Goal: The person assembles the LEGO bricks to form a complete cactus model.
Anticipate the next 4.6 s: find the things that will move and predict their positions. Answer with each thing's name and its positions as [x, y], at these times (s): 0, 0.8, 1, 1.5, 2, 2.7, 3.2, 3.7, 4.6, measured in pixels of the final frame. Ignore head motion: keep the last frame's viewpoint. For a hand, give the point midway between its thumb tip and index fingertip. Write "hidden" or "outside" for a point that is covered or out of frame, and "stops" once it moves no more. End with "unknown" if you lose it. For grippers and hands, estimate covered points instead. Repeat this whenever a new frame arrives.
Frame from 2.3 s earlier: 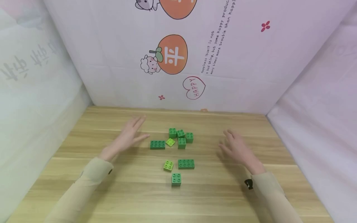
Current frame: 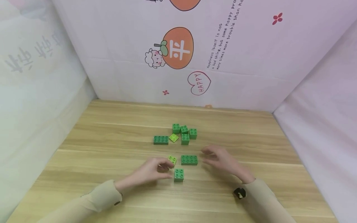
long green eight-stud plate: [189, 160] [189, 160] [189, 160] [189, 160] [190, 159] [190, 162] [188, 167] [187, 169] [186, 170]
right hand: [205, 156] [198, 159] [197, 160] [196, 160] [198, 160] [199, 163] [197, 168] [196, 171] [194, 172]

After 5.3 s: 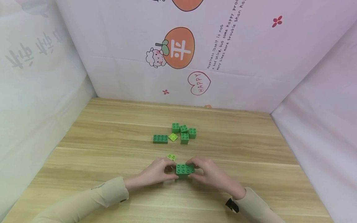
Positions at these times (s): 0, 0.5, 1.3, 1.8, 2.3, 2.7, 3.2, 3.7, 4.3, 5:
left hand: [182, 174] [181, 174] [181, 173] [181, 174] [180, 172] [178, 166] [177, 158] stops

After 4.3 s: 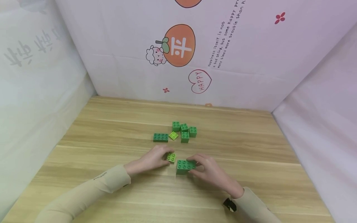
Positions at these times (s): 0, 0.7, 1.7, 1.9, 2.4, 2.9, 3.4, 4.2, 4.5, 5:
lime square brick: [171, 158] [172, 157] [177, 153] [178, 155] [182, 159] stops
left hand: [176, 158] [177, 156] [180, 153] [182, 156] [186, 159] [186, 160] stops

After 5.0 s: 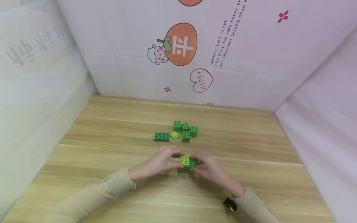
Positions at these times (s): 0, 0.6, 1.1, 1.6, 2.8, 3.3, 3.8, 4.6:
left hand: [189, 161] [189, 161] [183, 149] [169, 137] [164, 134] stops

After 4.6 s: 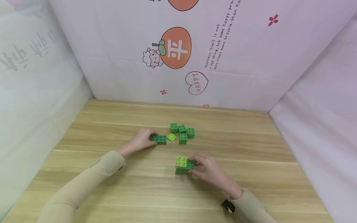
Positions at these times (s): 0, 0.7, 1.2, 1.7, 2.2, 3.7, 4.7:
long green eight-stud plate: [159, 139] [161, 141] [164, 145] [168, 147] [173, 152] [177, 157] [177, 157]
left hand: [161, 139] [162, 141] [165, 146] [171, 148] [175, 152] [179, 158] [180, 158]

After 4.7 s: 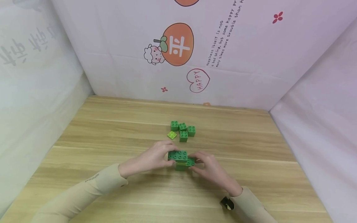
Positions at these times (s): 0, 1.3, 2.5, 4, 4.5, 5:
left hand: [181, 156] [182, 158] [181, 159] [182, 159] [181, 158] [177, 145]

